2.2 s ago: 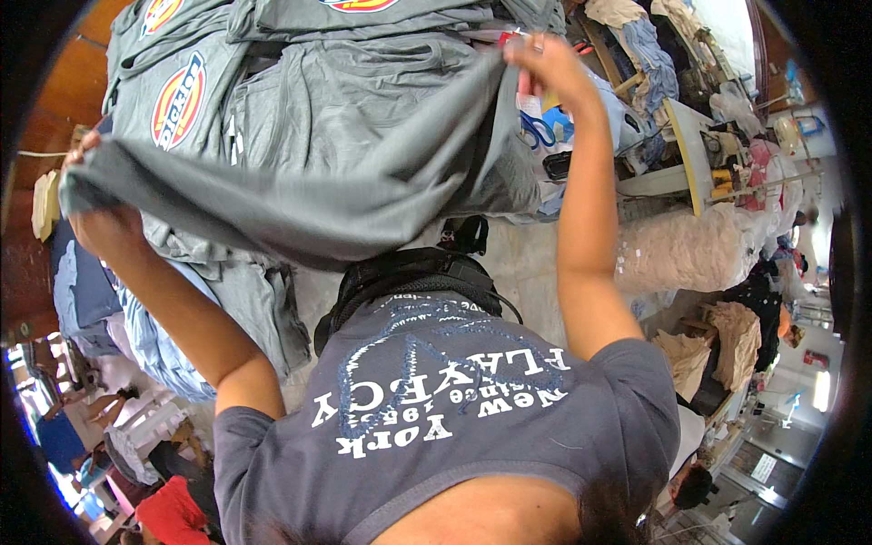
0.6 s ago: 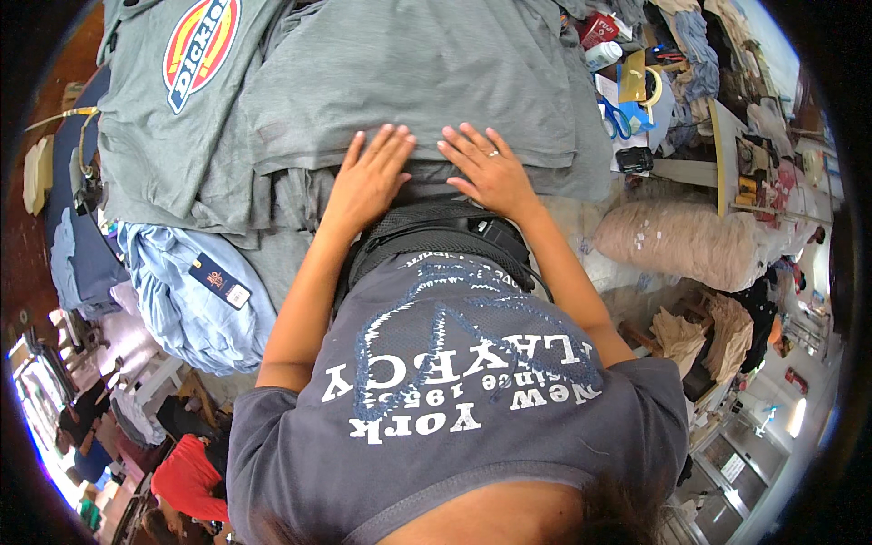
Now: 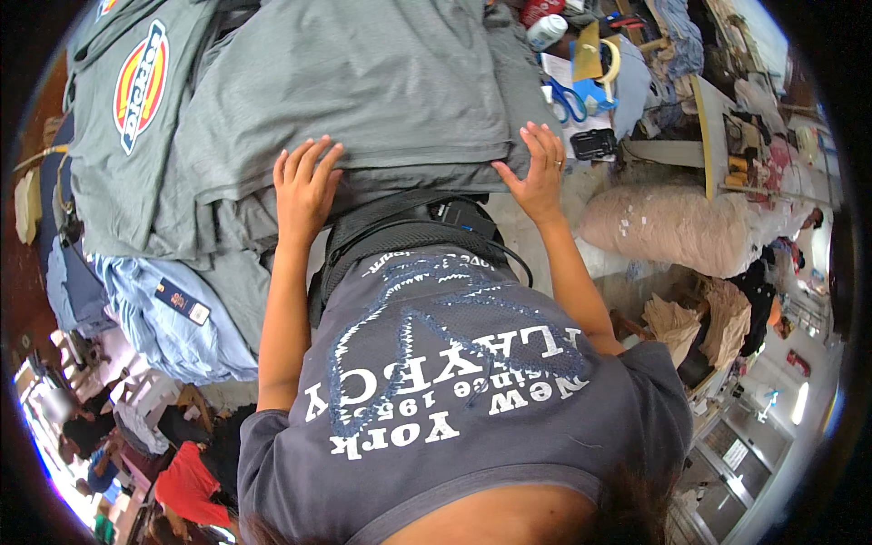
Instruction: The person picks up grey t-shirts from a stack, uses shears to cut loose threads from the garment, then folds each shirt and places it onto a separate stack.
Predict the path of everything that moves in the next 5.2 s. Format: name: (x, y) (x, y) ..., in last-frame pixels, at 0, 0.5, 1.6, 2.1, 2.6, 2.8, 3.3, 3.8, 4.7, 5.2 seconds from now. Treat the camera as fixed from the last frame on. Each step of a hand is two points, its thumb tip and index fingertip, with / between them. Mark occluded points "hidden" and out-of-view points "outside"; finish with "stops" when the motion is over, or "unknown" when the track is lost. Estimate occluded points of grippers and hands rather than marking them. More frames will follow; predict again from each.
grey Dickies t-shirt: (354, 89) (374, 70) (335, 61) (340, 65) (335, 66) (334, 67) (334, 66) (330, 62) (354, 48) (353, 45)
blue-handled shears: (560, 94) (560, 94) (579, 94) (445, 147) (434, 143) (429, 142) (434, 141) (428, 134) (591, 40) (576, 36)
left hand: (338, 173)/(340, 149) (310, 146)/(312, 136) (347, 123)/(344, 125) (371, 138)/(357, 124) (373, 138)/(359, 119) (373, 138)/(358, 119) (375, 137)/(360, 116) (378, 131)/(367, 110) (200, 183)/(195, 169) (213, 118)/(224, 123)
right hand: (496, 166)/(520, 133) (473, 163)/(496, 126) (573, 121)/(581, 94) (456, 183)/(463, 143) (440, 183)/(446, 135) (436, 179)/(440, 132) (440, 178)/(446, 133) (436, 168)/(441, 129) (577, 54)/(583, 34) (562, 41)/(579, 34)

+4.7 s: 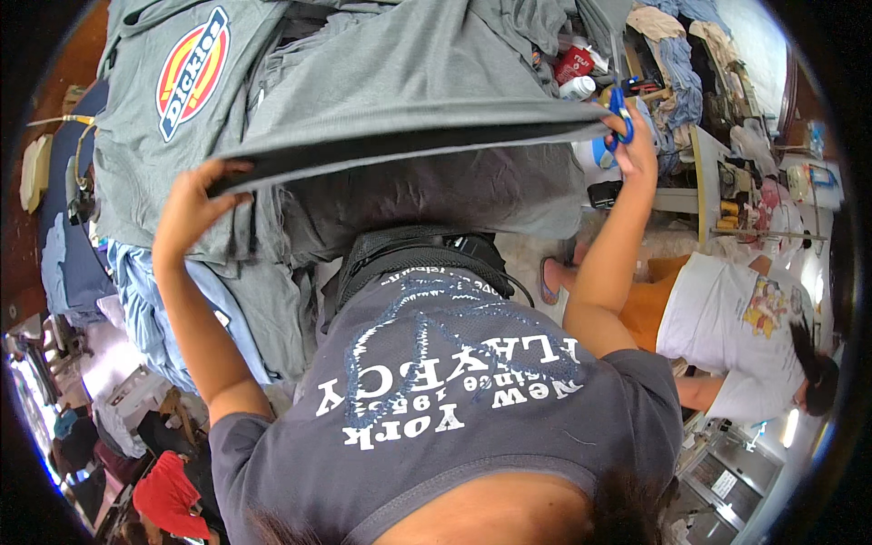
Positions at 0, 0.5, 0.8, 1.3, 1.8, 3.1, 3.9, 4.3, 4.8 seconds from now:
grey Dickies t-shirt: (416, 84) (406, 79) (414, 79) (420, 83) (451, 66) (487, 72) (472, 184) (474, 189) (457, 164)
blue-handled shears: (617, 104) (603, 97) (605, 119) (584, 156) (598, 169) stops
left hand: (247, 188)/(242, 172) (265, 125)/(272, 132) (267, 130)/(274, 131) (269, 127)/(272, 126) (321, 108)/(321, 85) (376, 63)/(367, 39) (388, 255)/(395, 230) (432, 220)/(443, 201) (367, 229)/(366, 201)
right hand: (603, 114)/(608, 96) (590, 101)/(603, 94) (597, 132)/(611, 118) (587, 170)/(592, 152) (563, 116)/(559, 105) (553, 74)/(545, 53) (584, 185)/(576, 168) (588, 201)/(602, 189) (631, 61)/(634, 57)

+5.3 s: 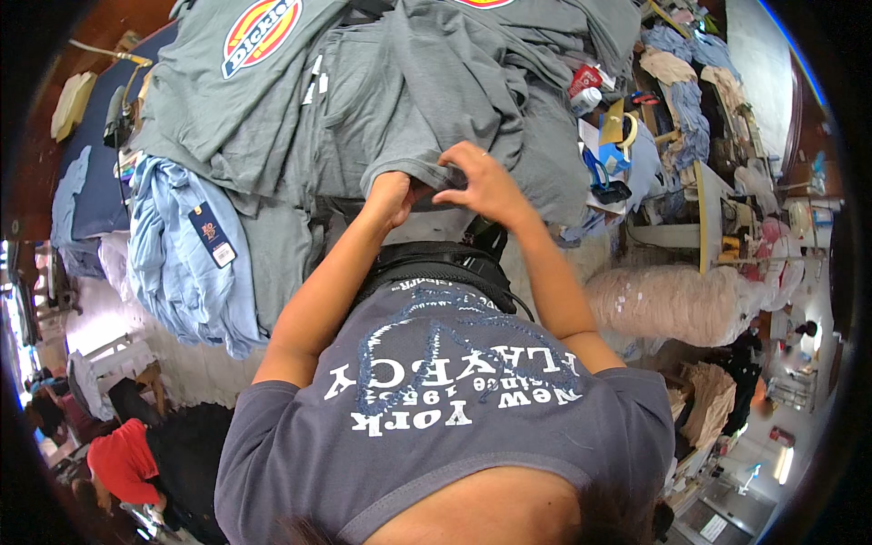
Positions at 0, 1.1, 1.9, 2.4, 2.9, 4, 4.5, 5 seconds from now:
grey Dickies t-shirt: (443, 109) (537, 115) (591, 205) (515, 106) (446, 95) (537, 240) (523, 317) (530, 307)
left hand: (415, 158)/(429, 154) (555, 185)/(592, 156) (548, 323)/(586, 310) (387, 64)/(355, 61) (264, 106)/(288, 90) (431, 148)/(427, 131) (494, 220)/(508, 222) (520, 190)/(538, 187)
right hand: (448, 181)/(453, 157) (507, 153)/(505, 126) (581, 95)/(574, 68) (631, 89)/(627, 51) (606, 35)/(623, 29) (643, 337)/(662, 328) (548, 410)/(560, 396) (544, 420)/(543, 402)

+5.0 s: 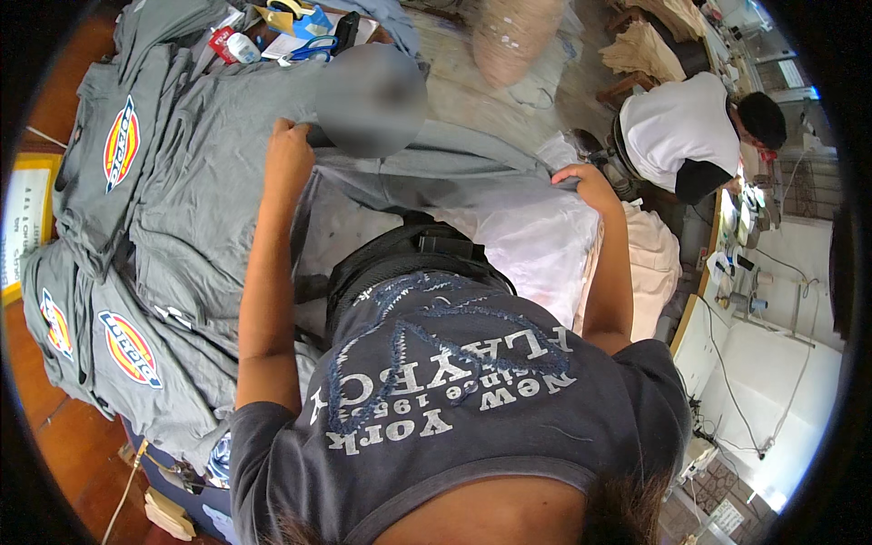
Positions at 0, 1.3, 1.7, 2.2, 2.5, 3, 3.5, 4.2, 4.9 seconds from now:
grey Dickies t-shirt: (436, 166) (422, 159) (432, 145) (288, 258) (238, 230) (208, 211) (227, 216) (231, 212) (233, 201)
left hand: (306, 146)/(309, 124) (289, 172)/(283, 138) (254, 221)/(242, 173) (60, 328)/(50, 303) unknown
right hand: (580, 190)/(559, 183) (571, 119)/(588, 120) (620, 88)/(634, 97) unknown

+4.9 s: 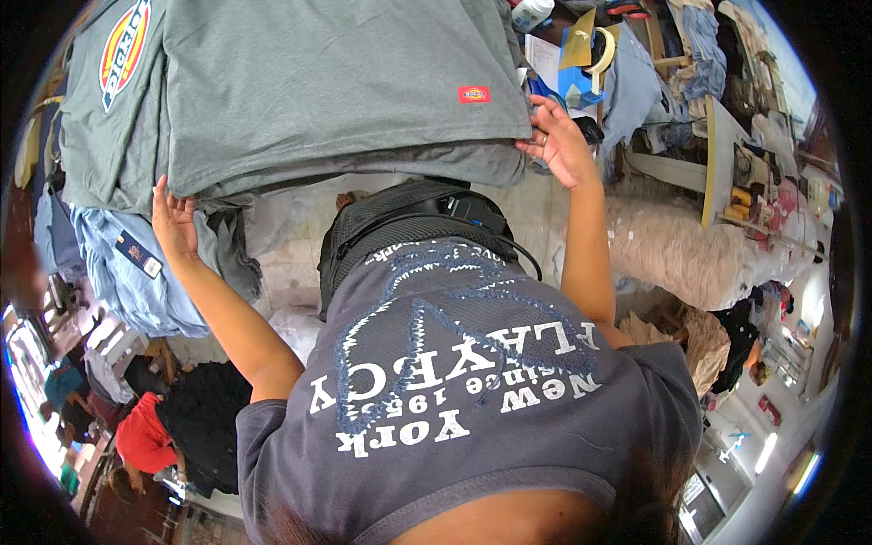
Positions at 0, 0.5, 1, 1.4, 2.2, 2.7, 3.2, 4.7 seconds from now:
grey Dickies t-shirt: (341, 79) (325, 56) (319, 48) (250, 138) (316, 78) (363, 122) (379, 137) (340, 120)
left hand: (158, 191)/(166, 175) (159, 168)/(166, 147) (178, 145)/(187, 135) (95, 320)/(113, 314) (186, 142)/(183, 145) (300, 91)/(280, 74) (304, 173)/(338, 184) (190, 34)/(207, 28)
right hand: (542, 116)/(533, 102) (546, 93)/(538, 79) (543, 90)/(539, 82) (668, 226)/(667, 204) (497, 64)/(508, 59) (434, 44)/(452, 39) (445, 216)/(434, 210) (573, 5)/outside

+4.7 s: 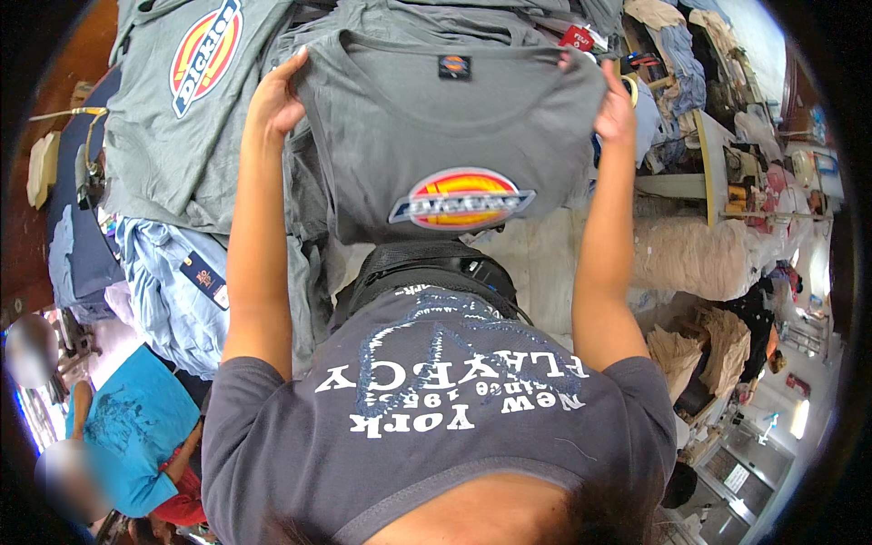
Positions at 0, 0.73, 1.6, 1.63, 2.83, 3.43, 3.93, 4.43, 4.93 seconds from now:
grey Dickies t-shirt: (450, 157) (447, 146) (460, 123) (456, 125) (431, 121) (419, 126) stops
left hand: (300, 53)/(315, 53) (306, 55)/(322, 60) (300, 23)/(317, 26) (311, 25)/(321, 29) (368, 198)/(363, 205) (343, 216)/(340, 201) (381, 236)/(381, 231) (382, 238)/(380, 231) (374, 227)/(362, 216)
right hand: (611, 65)/(577, 59) (557, 56)/(525, 62) (608, 32)/(573, 28) (575, 21)/(549, 22) outside outside outside outside outside

